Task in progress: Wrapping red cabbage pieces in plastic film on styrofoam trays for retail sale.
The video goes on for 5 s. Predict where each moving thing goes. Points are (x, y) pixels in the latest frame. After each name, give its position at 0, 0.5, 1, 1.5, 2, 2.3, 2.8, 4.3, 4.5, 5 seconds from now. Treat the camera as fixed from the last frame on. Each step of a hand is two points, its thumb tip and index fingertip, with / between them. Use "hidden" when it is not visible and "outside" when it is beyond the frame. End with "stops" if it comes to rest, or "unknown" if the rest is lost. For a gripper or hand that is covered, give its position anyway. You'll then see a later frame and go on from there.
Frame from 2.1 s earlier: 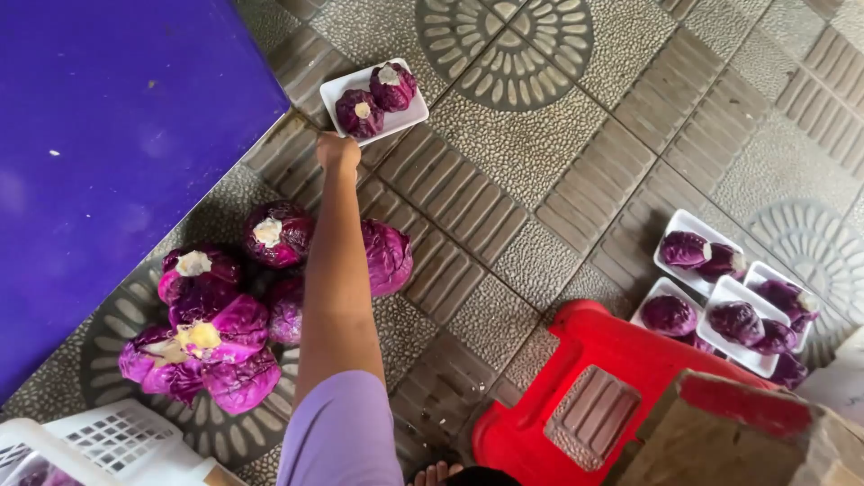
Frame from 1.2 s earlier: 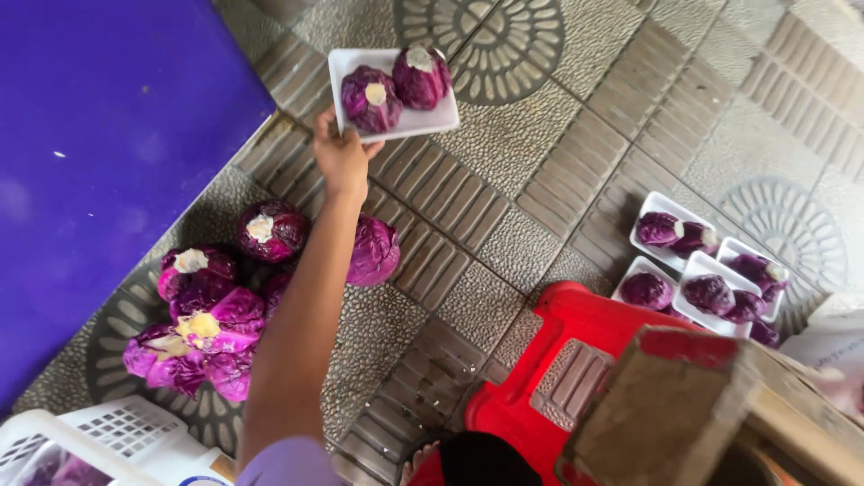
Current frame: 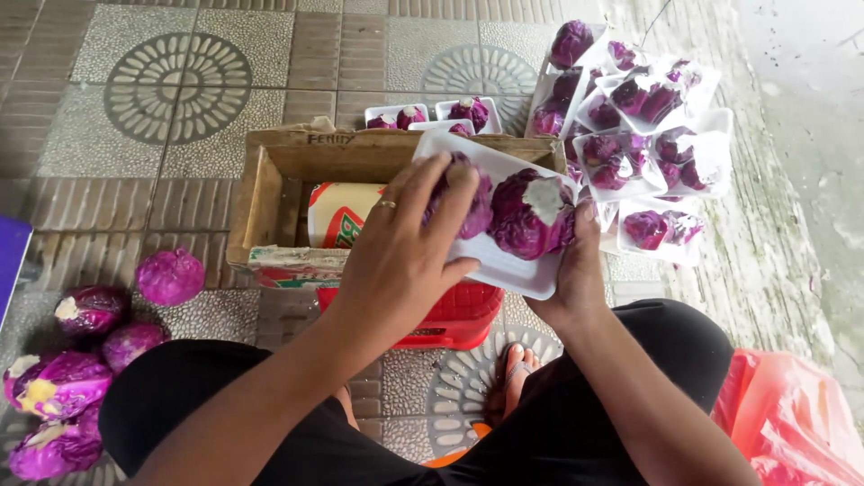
white styrofoam tray: (497, 216) (440, 228) (460, 224) (496, 233) (483, 228) (500, 233) (498, 227) (489, 209) (559, 186) (584, 198)
smooth red cabbage: (459, 197) (412, 211) (440, 209) (429, 188) (459, 231) (470, 236) hidden (467, 186) (537, 157) (550, 159)
wrinkled red cabbage: (532, 213) (496, 221) (504, 221) (546, 189) (545, 212) (560, 205) (538, 190) (551, 164) (627, 145) (617, 175)
left hand: (478, 258)/(467, 174) (409, 191)/(411, 186) (485, 253)/(493, 191) (537, 234)/(544, 150) (559, 162)/(489, 179) (547, 257)/(562, 156) (538, 253)/(532, 122) (386, 162)/(379, 127) (360, 160)/(358, 148) (484, 138)/(502, 126)
right hand: (580, 213)/(516, 183) (547, 215)/(494, 186) (554, 207)/(494, 192) (590, 192)/(507, 187) (581, 192)/(507, 191) (584, 192)/(523, 184) (582, 193)/(517, 192) (606, 164)/(531, 159) (675, 152)/(593, 132) (655, 183)/(618, 173)

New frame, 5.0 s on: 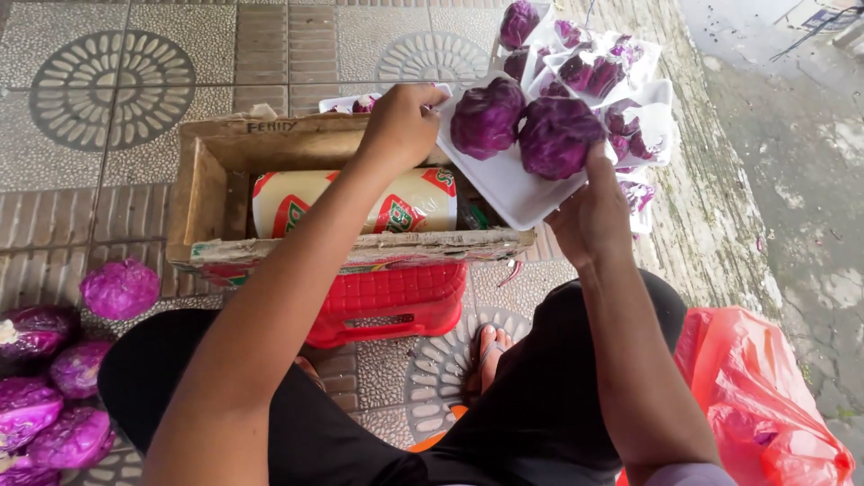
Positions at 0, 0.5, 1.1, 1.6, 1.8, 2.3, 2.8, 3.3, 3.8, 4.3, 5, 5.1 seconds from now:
white styrofoam tray: (520, 153) (492, 166) (475, 170) (425, 207) (425, 207) (425, 207) (425, 207) (425, 207) (425, 207) (425, 207) (491, 163) (493, 163)
smooth red cabbage: (487, 119) (477, 133) (464, 134) (422, 160) (422, 160) (422, 160) (422, 160) (422, 160) (422, 160) (456, 141) (477, 129) (481, 127)
wrinkled red cabbage: (559, 136) (530, 169) (516, 171) (470, 205) (470, 205) (470, 205) (470, 205) (470, 205) (470, 205) (470, 205) (532, 164) (535, 162)
roll of plastic film: (355, 204) (355, 204) (355, 204) (355, 204) (355, 204) (355, 204) (355, 204) (354, 197) (346, 202) (308, 211) (329, 208) (336, 206)
left hand: (434, 112)/(451, 100) (422, 102)/(424, 98) (267, 168)/(264, 165) (375, 188)/(385, 169) (385, 192)/(419, 175) (387, 163)/(385, 167) (353, 180)/(348, 167) (296, 217)/(288, 215) (245, 165)/(236, 174) (383, 201)/(378, 151) (362, 151)/(378, 151) (366, 153)/(379, 152)
right hand: (595, 143)/(564, 138) (571, 174)/(553, 188) (597, 152)/(579, 151) (623, 168)/(604, 173) (599, 208)/(545, 203) (433, 169)/(422, 151) (375, 151)/(370, 148) (388, 129)/(383, 139) (407, 115)/(401, 127) (380, 149)/(375, 145) (542, 126)/(522, 143) (535, 153)/(520, 152)

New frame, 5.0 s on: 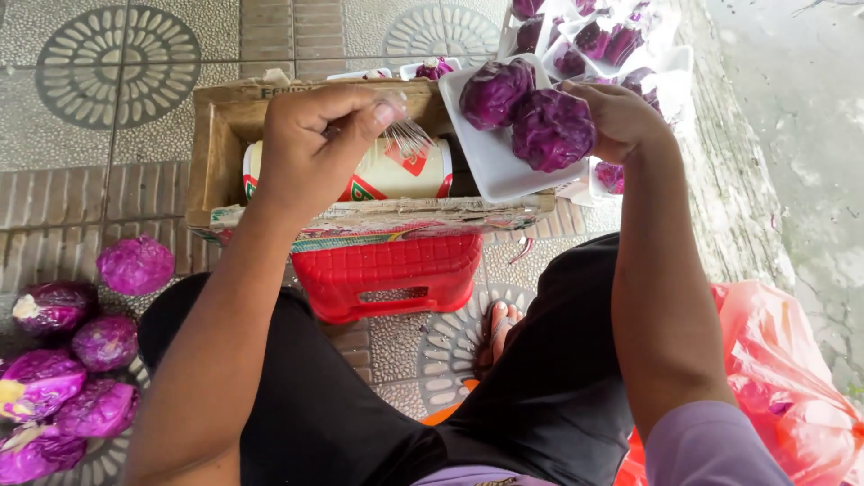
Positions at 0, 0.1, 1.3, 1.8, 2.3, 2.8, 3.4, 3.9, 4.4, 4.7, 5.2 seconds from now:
white styrofoam tray: (510, 130) (512, 129) (404, 230) (393, 227) (400, 212) (395, 197) (395, 218) (396, 214) (396, 220) (387, 241) (378, 265)
smooth red cabbage: (495, 94) (499, 93) (385, 186) (378, 181) (395, 159) (386, 150) (383, 168) (380, 164) (379, 167) (376, 190) (359, 219)
wrinkled red cabbage: (552, 130) (555, 127) (441, 237) (428, 230) (428, 205) (431, 196) (433, 215) (434, 210) (433, 218) (428, 240) (414, 283)
roll of plastic film: (351, 171) (359, 169) hidden hidden hidden (367, 187) (371, 158) stops
right hand: (561, 92)/(540, 112) (553, 121)/(537, 120) (466, 191)/(453, 181) (453, 188)/(440, 183) (450, 193)/(454, 184) (453, 188)/(461, 196) (455, 184)/(443, 191) (449, 188)/(440, 197) (445, 202)/(441, 200) (443, 200)/(428, 213) (430, 232)/(415, 239)

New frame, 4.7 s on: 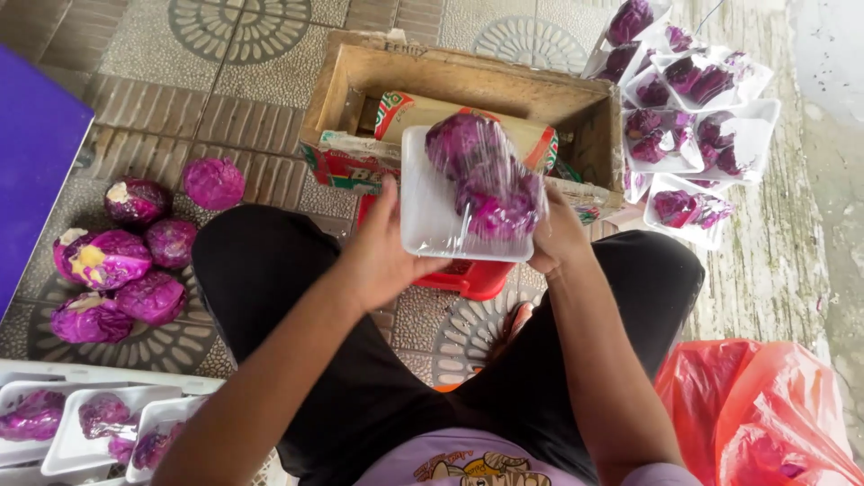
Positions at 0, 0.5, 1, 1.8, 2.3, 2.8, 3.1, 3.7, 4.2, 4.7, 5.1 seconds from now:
white styrofoam tray: (467, 193) (453, 217) (433, 269) (431, 287) (432, 282) (426, 285) (420, 298) (415, 325) (425, 330) (443, 321) (463, 357)
smooth red cabbage: (466, 149) (444, 173) (437, 233) (436, 257) (439, 250) (434, 254) (421, 262) (415, 295) (422, 301) (441, 301) (464, 341)
wrinkled red cabbage: (501, 204) (478, 241) (457, 311) (449, 332) (453, 327) (450, 329) (444, 340) (441, 374) (451, 380) (474, 367) (489, 404)
green utility knife: (568, 171) (568, 171) (573, 164) (584, 121) (511, 139) (411, 137) (482, 153) (675, 204) (617, 132) (565, 146) (565, 146)
left hand: (384, 181)/(447, 198) (405, 168)/(422, 185) (379, 235)/(404, 229) (381, 253)/(408, 240) (385, 251)/(417, 248) (381, 256)/(410, 254) (369, 264)/(397, 261) (362, 285)/(387, 284) (370, 293)/(386, 281) (388, 296)/(414, 292) (416, 332)/(437, 330)
right hand: (513, 180)/(496, 189) (497, 204)/(481, 208) (582, 147)/(578, 161) (591, 146)/(581, 118) (543, 150)/(539, 159) (446, 156)/(429, 122) (528, 173)/(508, 142) (699, 224)/(693, 201) (638, 156)/(619, 130) (582, 168)/(565, 183) (517, 287)/(477, 298)

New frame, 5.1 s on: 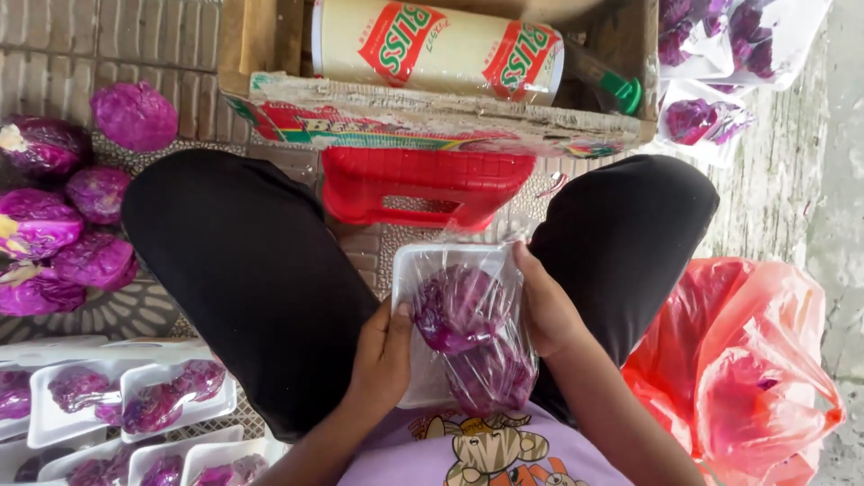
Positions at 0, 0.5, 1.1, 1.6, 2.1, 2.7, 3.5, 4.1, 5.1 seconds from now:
white styrofoam tray: (459, 325) (467, 353) (461, 356) (461, 359) (456, 354) (456, 358) (455, 360) (455, 361) (461, 357)
smooth red cabbage: (459, 308) (470, 333) (468, 342) (466, 346) (458, 342) (454, 346) (453, 350) (452, 348) (459, 345)
wrinkled red cabbage: (489, 375) (496, 398) (494, 402) (492, 404) stops
left hand: (405, 305)/(429, 297) (404, 330)/(430, 318) (444, 243)/(442, 250) (399, 208)/(391, 224) (405, 231)/(412, 258) (393, 244)/(401, 269) (397, 247)/(401, 270) (388, 241)/(400, 270) (406, 247)/(414, 267)
right hand: (518, 244)/(472, 255) (511, 238)/(479, 253) (495, 239)/(475, 268) (498, 240)/(477, 272) (491, 235)/(471, 270) (504, 246)/(497, 266) (508, 255)/(494, 275) (501, 242)/(480, 258) (505, 228)/(494, 251)

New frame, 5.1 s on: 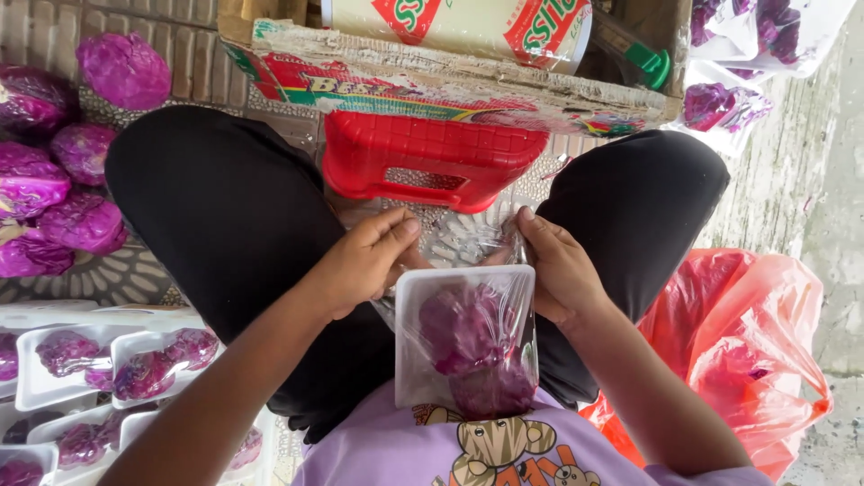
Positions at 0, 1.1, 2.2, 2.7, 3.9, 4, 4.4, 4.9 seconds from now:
white styrofoam tray: (466, 337) (474, 340) (469, 351) (482, 346) (473, 348) (477, 352) (473, 339) (466, 334)
smooth red cabbage: (464, 325) (475, 334) (472, 341) (485, 339) (473, 340) (477, 343) (472, 334) (470, 339)
wrinkled red cabbage: (491, 385) (510, 384) (508, 394) (513, 392) (510, 392) (513, 395) (508, 386) (498, 380)
left hand: (414, 224)/(421, 245) (420, 243)/(414, 267) (422, 325)/(413, 330) (444, 339)/(449, 332) (432, 344)/(420, 352) (434, 352)/(420, 360) (426, 240)/(423, 244) (514, 287)/(466, 279)
right hand: (517, 208)/(505, 232) (512, 205)/(475, 272) (478, 268)/(475, 304) (490, 265)/(487, 298) (477, 272)/(465, 301) (479, 272)/(454, 299) (470, 281)/(460, 300) (468, 264)/(459, 273)

